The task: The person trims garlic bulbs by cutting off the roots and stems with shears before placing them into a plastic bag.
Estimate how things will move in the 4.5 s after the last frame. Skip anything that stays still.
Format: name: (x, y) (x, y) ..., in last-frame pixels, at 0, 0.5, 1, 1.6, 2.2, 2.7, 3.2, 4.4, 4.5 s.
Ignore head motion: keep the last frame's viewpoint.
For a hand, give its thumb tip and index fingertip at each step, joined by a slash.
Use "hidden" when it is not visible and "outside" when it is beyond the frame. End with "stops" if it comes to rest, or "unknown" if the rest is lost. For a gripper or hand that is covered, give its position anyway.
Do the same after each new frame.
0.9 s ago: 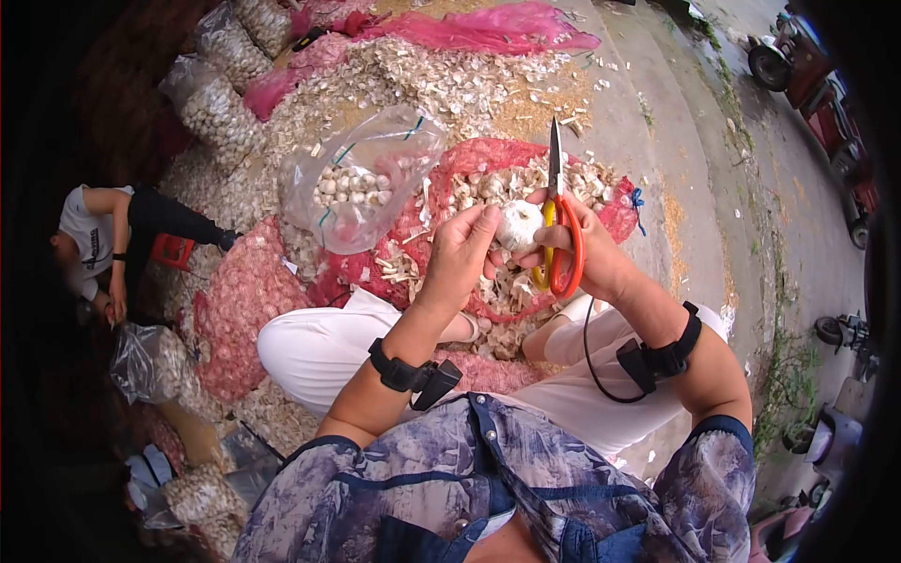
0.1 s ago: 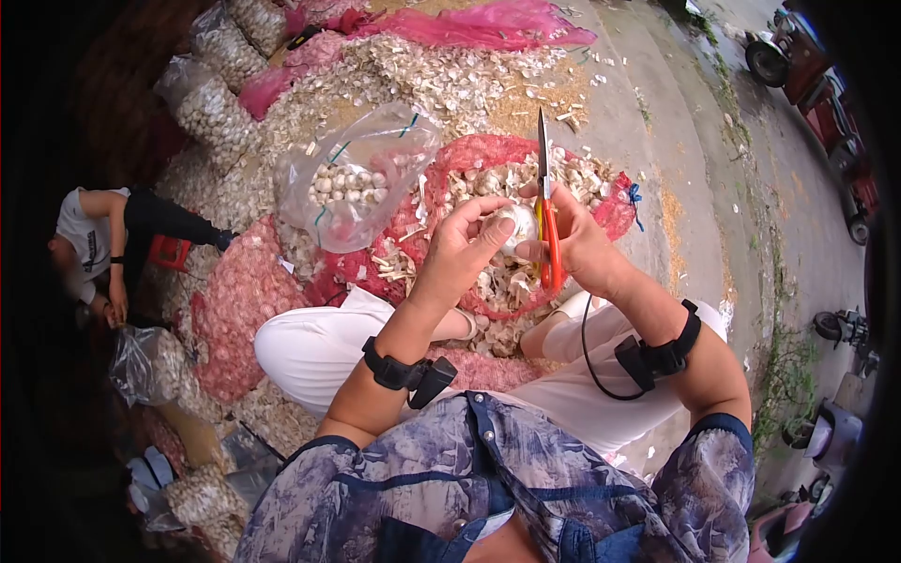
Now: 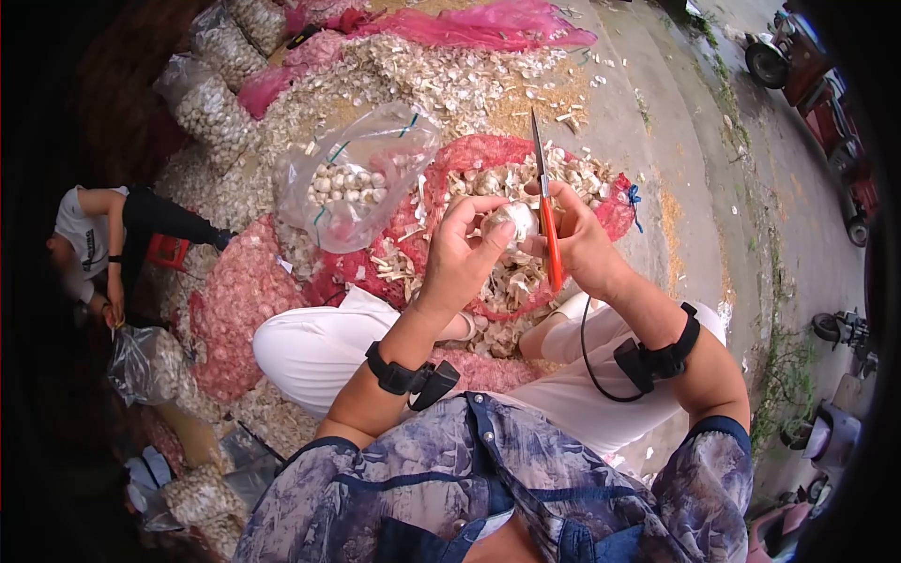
shears with orange and yellow handles: (546, 214) (550, 210) (546, 211) (537, 213) (543, 203) (532, 217) (545, 199) (611, 168) (609, 163)
left hand: (511, 228)/(507, 209) (494, 219)/(489, 212) (482, 197)/(493, 211) (493, 203)/(498, 214) (496, 203)/(508, 214) (478, 197)/(495, 209) (511, 224)/(504, 218) (527, 276)/(530, 251) (522, 282)/(522, 254)
right hand: (522, 245)/(525, 193) (525, 251)/(526, 193) (528, 243)/(524, 192) (531, 239)/(533, 188) (526, 220)/(536, 186) (524, 244)/(524, 192) (538, 222)/(533, 188) (610, 160)/(600, 155) (607, 155)/(598, 151)

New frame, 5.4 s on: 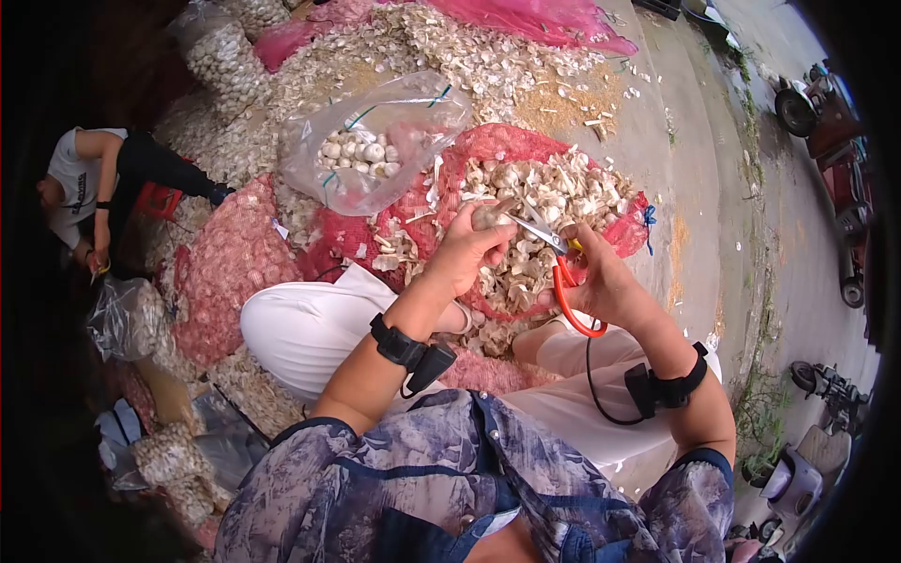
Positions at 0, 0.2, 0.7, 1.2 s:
shears with orange and yellow handles: (562, 262) (560, 261) (562, 271) (592, 244)
beige garlic bulb: (490, 221) (503, 225) (518, 228) (553, 248)
left hand: (512, 226)/(501, 204) (526, 242)/(515, 212) (541, 242)/(530, 218) (564, 255)/(553, 220)
right hand: (543, 307)/(565, 247) (541, 303)/(563, 243) (548, 275)/(564, 261) (572, 225)/(556, 237)

